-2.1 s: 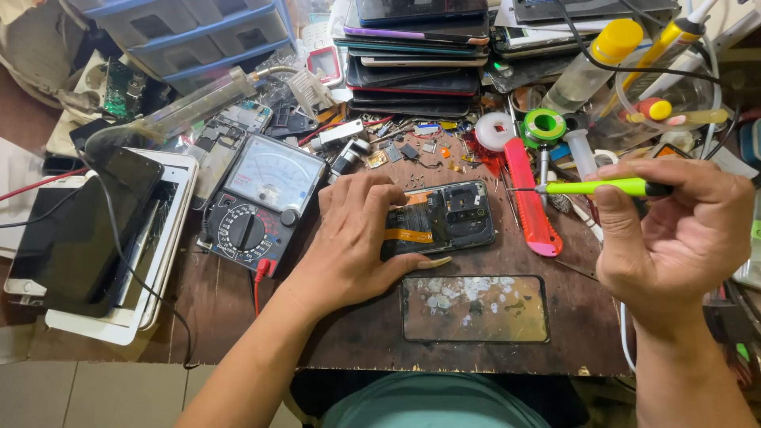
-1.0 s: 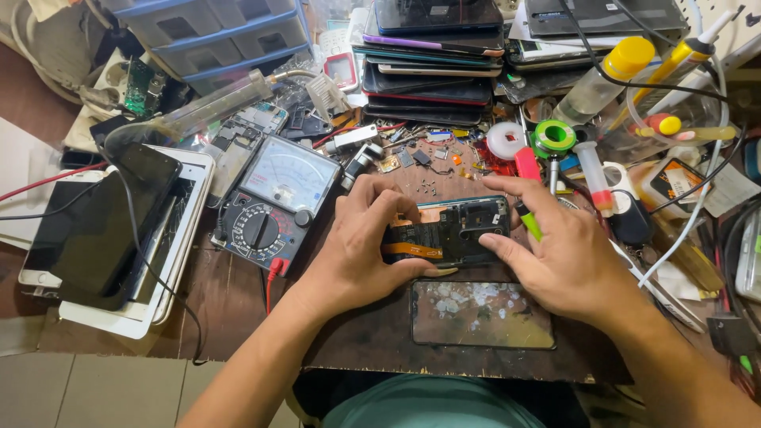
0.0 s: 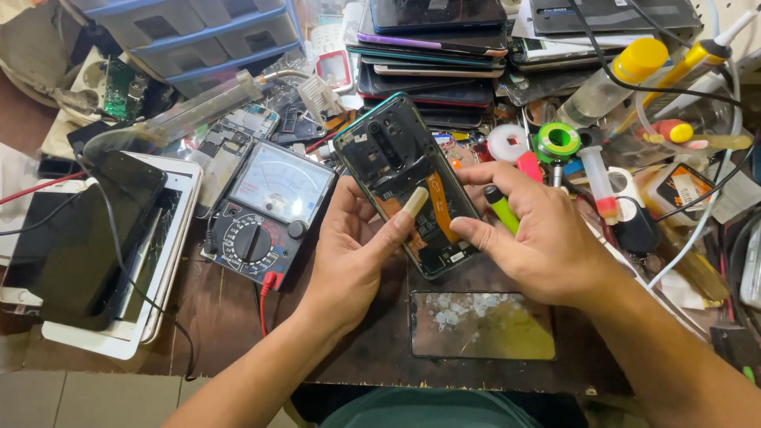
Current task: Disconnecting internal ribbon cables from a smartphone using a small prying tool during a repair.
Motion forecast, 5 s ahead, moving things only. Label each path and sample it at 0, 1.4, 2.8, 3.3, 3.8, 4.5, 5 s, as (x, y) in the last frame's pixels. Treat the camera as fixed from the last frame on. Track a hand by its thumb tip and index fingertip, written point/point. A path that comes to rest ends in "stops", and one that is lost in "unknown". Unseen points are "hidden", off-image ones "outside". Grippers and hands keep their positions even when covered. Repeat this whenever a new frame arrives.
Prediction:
opened smartphone with orange ribbon cables: (408, 187) (437, 245) (440, 245) (440, 245) (440, 245) (437, 251) (437, 252)
lime green precision screwdriver: (505, 214) (616, 187) (550, 183) (549, 183) (546, 185) (525, 201) (530, 204)
left hand: (408, 214)/(389, 199) (448, 285)/(442, 220) unknown
right hand: (457, 226)/(461, 175) (667, 154)/(598, 142) (521, 195)/(572, 148) (518, 199)/(566, 152) (517, 201)/(568, 153) (490, 226)/(537, 178) (525, 218)/(532, 193)

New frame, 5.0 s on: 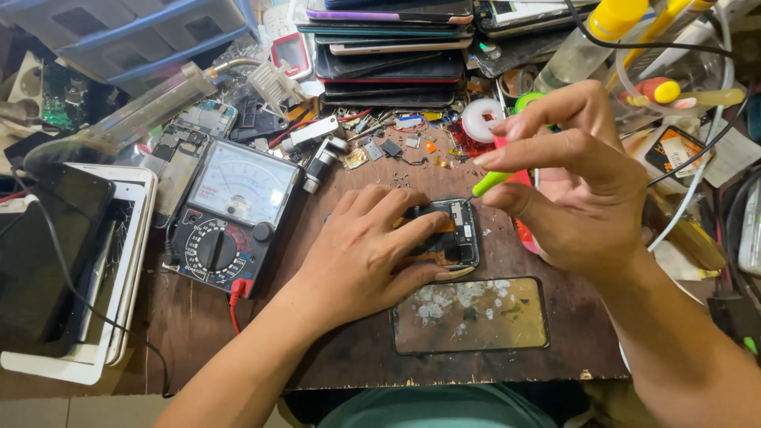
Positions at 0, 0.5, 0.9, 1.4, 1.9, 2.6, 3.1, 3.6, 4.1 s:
lime green precision screwdriver: (496, 178) (488, 170) (491, 170) (493, 171) (495, 171) (501, 173) (500, 163) (497, 171) (497, 164)
left hand: (452, 269)/(444, 223) (455, 272)/(445, 225) (423, 288)/(402, 214) (405, 276)/(385, 207) (401, 276)/(384, 208) (404, 279)/(386, 211) (406, 283)/(389, 214) stops
right hand: (491, 194)/(498, 165) (500, 161)/(489, 132) (487, 181)/(504, 144) (504, 171)/(507, 140) (502, 175)/(519, 150) (503, 177)/(512, 154) (523, 150)/(506, 119) (498, 174)/(507, 148) (516, 152)/(500, 125)

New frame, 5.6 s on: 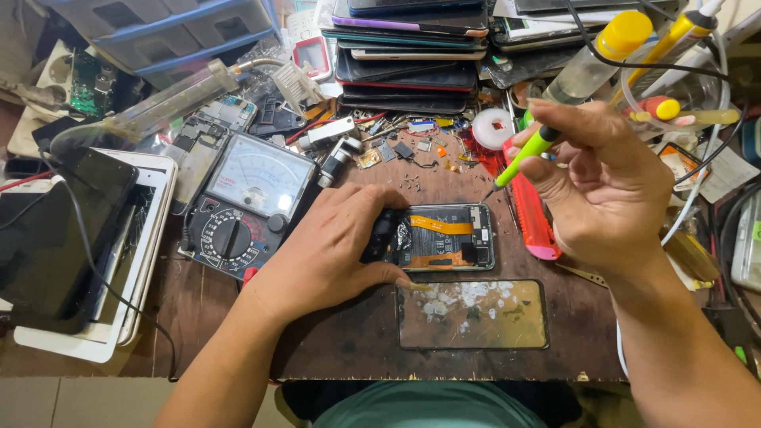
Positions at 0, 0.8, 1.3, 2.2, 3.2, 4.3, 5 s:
lime green precision screwdriver: (522, 158) (487, 157) (489, 155) (539, 164) (525, 174) (508, 186) (506, 181)
left hand: (415, 284)/(400, 215) (436, 283)/(418, 211) (439, 274)/(419, 208) (439, 267)/(403, 211) (438, 265)/(402, 213) (435, 266)/(400, 216) (430, 264)/(403, 213)
right hand: (521, 162)/(546, 113) (497, 152)/(527, 124) (501, 145)/(529, 120) (532, 157)/(588, 121) (523, 165)/(574, 132) (512, 201)/(520, 173) (518, 176)/(519, 153)

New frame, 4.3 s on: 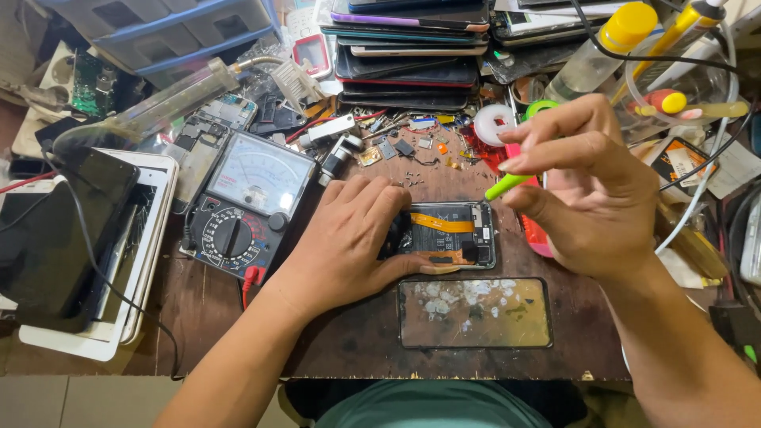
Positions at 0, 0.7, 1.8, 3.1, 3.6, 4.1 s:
right hand: (512, 197)/(520, 169) (519, 172)/(520, 148) (521, 168)/(502, 140) (519, 165)/(512, 134) (501, 192)/(509, 146) (508, 174)/(507, 138)

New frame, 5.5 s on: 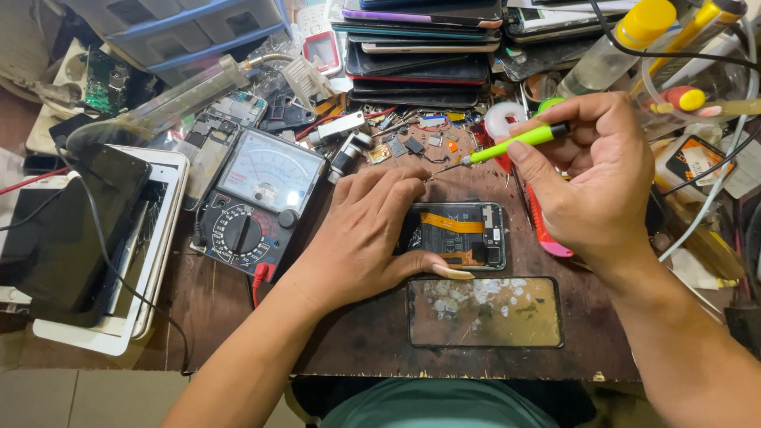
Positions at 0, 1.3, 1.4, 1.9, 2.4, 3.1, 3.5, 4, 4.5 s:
lime green precision screwdriver: (502, 147) (502, 148) (507, 145) (566, 161) (558, 171) (540, 177) (531, 182) (522, 180) (524, 185)
left hand: (447, 269)/(421, 197) (452, 263)/(427, 199) (451, 262)/(427, 200) (445, 276)/(420, 207) (440, 263)/(410, 206) stops
right hand: (512, 144)/(551, 119) (509, 142)/(546, 119) (516, 139)/(556, 113) (557, 158)/(633, 125) (548, 171)/(620, 139) (533, 178)/(597, 143) (518, 196)/(576, 171) (533, 171)/(547, 154) (534, 196)/(541, 171)

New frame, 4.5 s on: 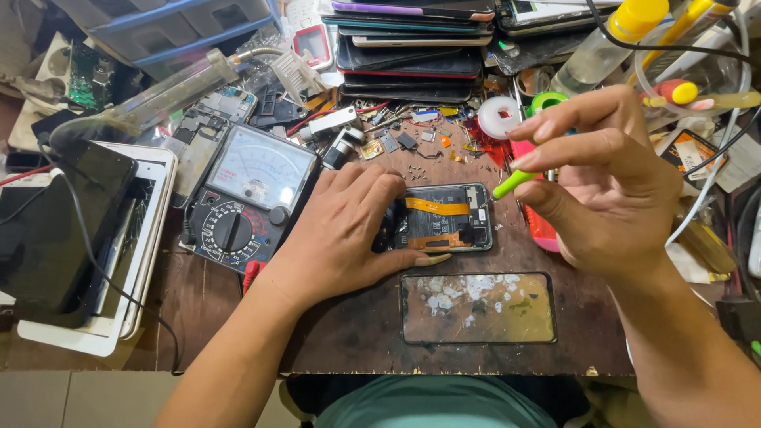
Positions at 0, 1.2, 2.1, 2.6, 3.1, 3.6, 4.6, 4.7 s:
lime green precision screwdriver: (515, 180) (511, 170) (508, 176) (513, 179) (510, 168) (514, 172) (508, 165) (512, 163)
right hand: (525, 191)/(533, 166) (531, 162)/(514, 136) (511, 196)/(513, 156) (513, 184)/(521, 161) (524, 163)/(513, 131) (506, 194)/(510, 148) (502, 182)/(508, 133) (501, 170)/(511, 126)

